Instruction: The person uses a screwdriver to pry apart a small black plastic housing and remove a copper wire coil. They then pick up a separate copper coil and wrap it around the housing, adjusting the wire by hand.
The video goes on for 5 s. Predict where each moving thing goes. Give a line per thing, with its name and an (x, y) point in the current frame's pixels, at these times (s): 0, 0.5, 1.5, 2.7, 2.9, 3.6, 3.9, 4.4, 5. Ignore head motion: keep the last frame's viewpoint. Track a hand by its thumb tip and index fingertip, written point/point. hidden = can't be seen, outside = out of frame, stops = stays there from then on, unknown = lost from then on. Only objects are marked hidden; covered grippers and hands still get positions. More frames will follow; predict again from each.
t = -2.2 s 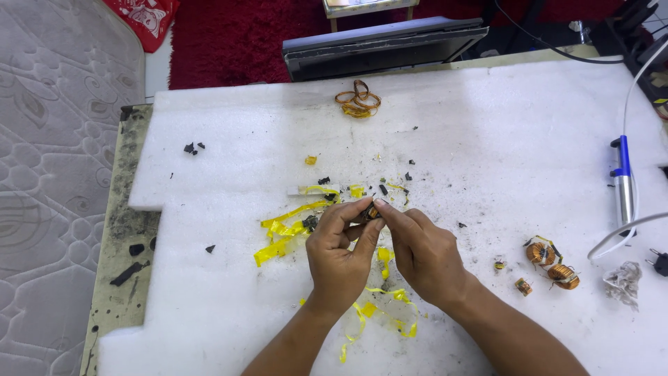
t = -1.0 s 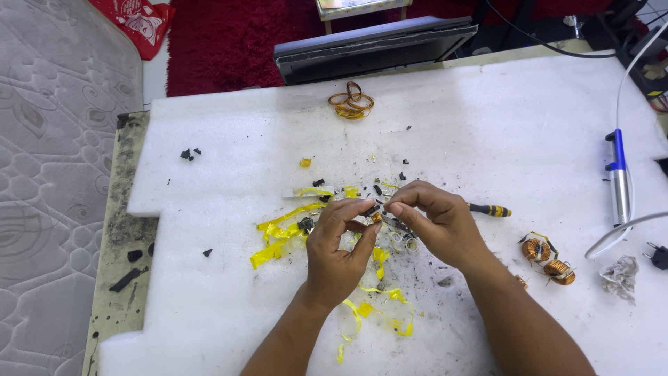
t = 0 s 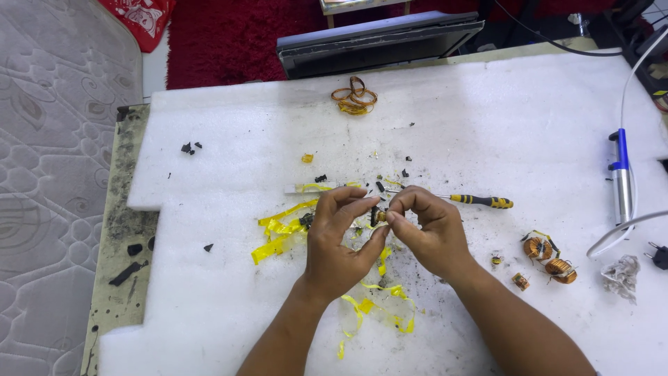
small black plastic coil housing: (378, 216) (374, 206) (376, 207) (371, 201) (375, 203) (372, 207) (368, 210) (342, 196) (277, 173)
thin copper wire strand: hidden hidden hidden hidden hidden hidden hidden (381, 188) (420, 147)
left hand: (384, 226)/(377, 195) (374, 220)/(371, 192) (375, 219)/(376, 191) (369, 214)/(365, 187) (372, 217)/(371, 189) (373, 219)/(371, 188) (372, 224)/(365, 200) (337, 199)/(334, 190) (270, 174)/(270, 165)
right hand: (388, 214)/(391, 217) (394, 209)/(398, 213) (384, 209)/(381, 213) (375, 217)/(374, 213) (377, 215)/(377, 214) (373, 221)/(372, 221) (392, 202)/(393, 197) (421, 180)/(414, 177) (578, 123)/(568, 114)

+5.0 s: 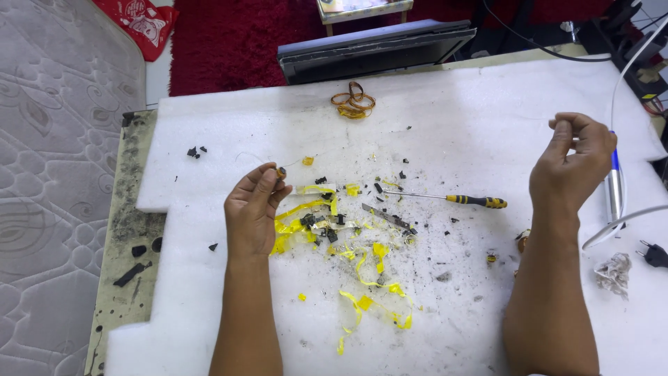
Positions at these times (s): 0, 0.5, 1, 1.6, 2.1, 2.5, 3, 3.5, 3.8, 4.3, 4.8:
small black plastic coil housing: (280, 173) (361, 205) (290, 175) (365, 206) (290, 172) (351, 191) (315, 177) (332, 180) (361, 196) (305, 170) (368, 198)
thin copper wire strand: (417, 148) (401, 151) (385, 154) (539, 183) (560, 162) (557, 189) (498, 144) (482, 98) (470, 172) (455, 123) (517, 110)
left hand: (273, 175)/(273, 166) (364, 214)/(360, 195) (282, 176)/(284, 169) (369, 217)/(363, 196) (285, 174)/(284, 167) (350, 200)/(347, 184) (314, 185)/(310, 172) (335, 191)/(328, 172) (363, 208)/(359, 184) (307, 181)/(299, 166) (368, 211)/(364, 187)
right hand: (569, 125)/(560, 116) (385, 203)/(377, 194) (481, 139)/(472, 136) (382, 203)/(377, 197) (494, 136)/(487, 124) (387, 202)/(381, 174) (449, 150)/(443, 148) (452, 162)/(478, 128) (383, 194)/(376, 187) (483, 139)/(473, 129) (379, 201)/(374, 194)

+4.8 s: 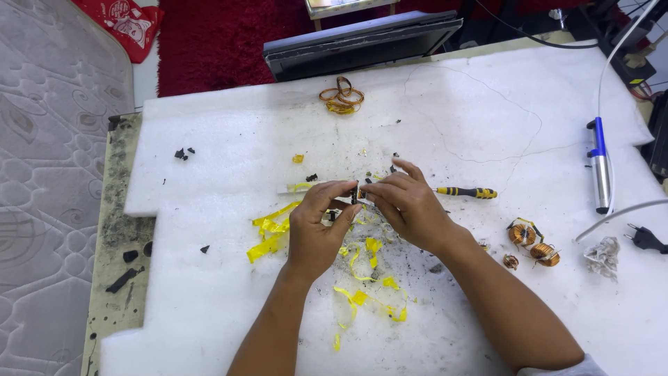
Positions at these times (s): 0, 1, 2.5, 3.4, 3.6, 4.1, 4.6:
small black plastic coil housing: (357, 194) (325, 179) (331, 217) (331, 217) hidden hidden hidden
thin copper wire strand: (501, 99) (503, 89) (499, 83) (487, 71) (488, 70) (498, 76) (498, 72)
copper wire ring coil: (343, 86) (343, 86) (343, 86) (344, 84) (346, 85) (344, 143) (345, 177)
left hand: (357, 207)/(353, 183) (322, 190)/(312, 165) (303, 185)/(305, 187) (324, 198)/(332, 197) (329, 197)/(335, 196) (321, 188)/(330, 186) (338, 192)/(340, 181)
right hand: (369, 197)/(364, 190) (445, 144)/(437, 140) (461, 129)/(452, 127) (350, 96)/(349, 90) (352, 98)/(353, 94) (358, 160)/(357, 162) (356, 192)/(354, 190)

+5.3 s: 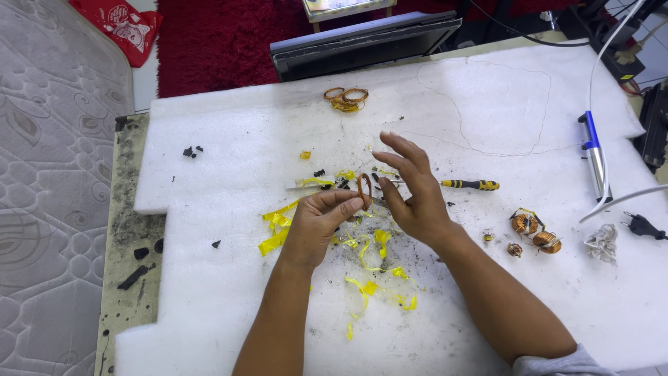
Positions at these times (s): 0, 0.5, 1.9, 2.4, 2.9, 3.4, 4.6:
thin copper wire strand: (501, 67) (503, 67) (500, 71) (501, 74) (502, 75) (499, 77) (490, 94)
copper wire ring coil: (364, 189) (381, 212) (346, 180) (350, 182) (348, 186) (336, 187) (332, 174)
left hand: (363, 199)/(366, 194) (377, 222)/(381, 212) (354, 193)/(356, 179) (358, 196)/(355, 176) (352, 189)/(356, 177) (334, 182)/(343, 174) (340, 184)/(338, 161)
right hand: (384, 177)/(373, 152) (394, 173)/(381, 168) (361, 201)/(353, 190) (363, 202)/(353, 201) (359, 202)/(350, 202) (363, 196)/(351, 180) (353, 222)/(347, 217)

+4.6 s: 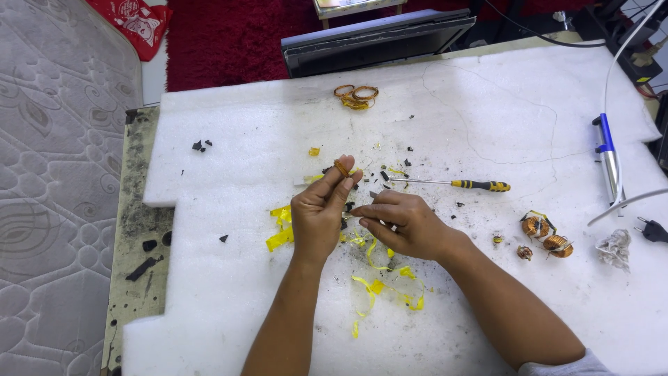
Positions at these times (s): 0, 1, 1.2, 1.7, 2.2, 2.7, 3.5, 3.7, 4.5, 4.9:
thin copper wire strand: (506, 94) (508, 92) (505, 106) (512, 86) (501, 103) (483, 121) (444, 149) (446, 149) (447, 151) (439, 153)
copper wire ring coil: (342, 171) (353, 186) (333, 171) (337, 174) (360, 182) (377, 201) (371, 192) (381, 202) (384, 213) (342, 183)
left hand: (350, 182)/(348, 159) (353, 197)/(359, 172) (339, 183)/(337, 157) (339, 183)/(338, 160) (363, 197)/(368, 177) (379, 218)/(389, 193) (373, 208)/(377, 185) (381, 217)/(394, 197) (381, 229)/(394, 210) (342, 192)/(344, 165)
right hand: (362, 221)/(356, 215) (379, 198)/(370, 190) (362, 222)/(354, 216) (373, 228)/(364, 224) (386, 202)/(377, 200) (392, 186)/(379, 183) (385, 200)/(382, 195) (388, 198)/(385, 190) (390, 192)/(384, 185) (368, 213)/(359, 205)

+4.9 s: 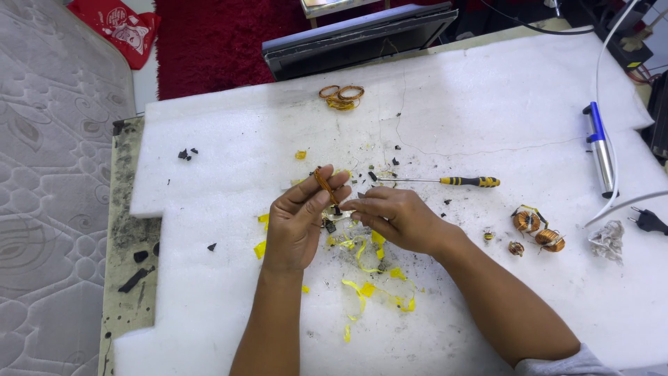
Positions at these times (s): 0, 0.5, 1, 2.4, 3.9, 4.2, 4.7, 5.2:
thin copper wire strand: (423, 151) (421, 163) (415, 162) (426, 159) (453, 145) (483, 163) (506, 155) (496, 116)
copper wire ring coil: (326, 186) (315, 173) (305, 175) (326, 185) (329, 199) (309, 178) (357, 200) (367, 218)
copper coil with yellow tape: (340, 103) (340, 103) (340, 103) (340, 103) (340, 103) (340, 103) (340, 103) (351, 147)
left hand: (327, 195)/(328, 167) (319, 184)/(314, 159) (302, 183)/(304, 160) (323, 190)/(327, 166) (325, 205)/(337, 185) (306, 186)/(308, 161) (362, 214)/(367, 198) (365, 229)/(374, 220)
right hand: (354, 215)/(346, 207) (351, 230)/(342, 224) (357, 230)/(349, 226) (356, 221)/(345, 208) (365, 202)/(352, 194) (347, 228)/(337, 219) (366, 201)/(360, 196) (356, 136)/(348, 130)

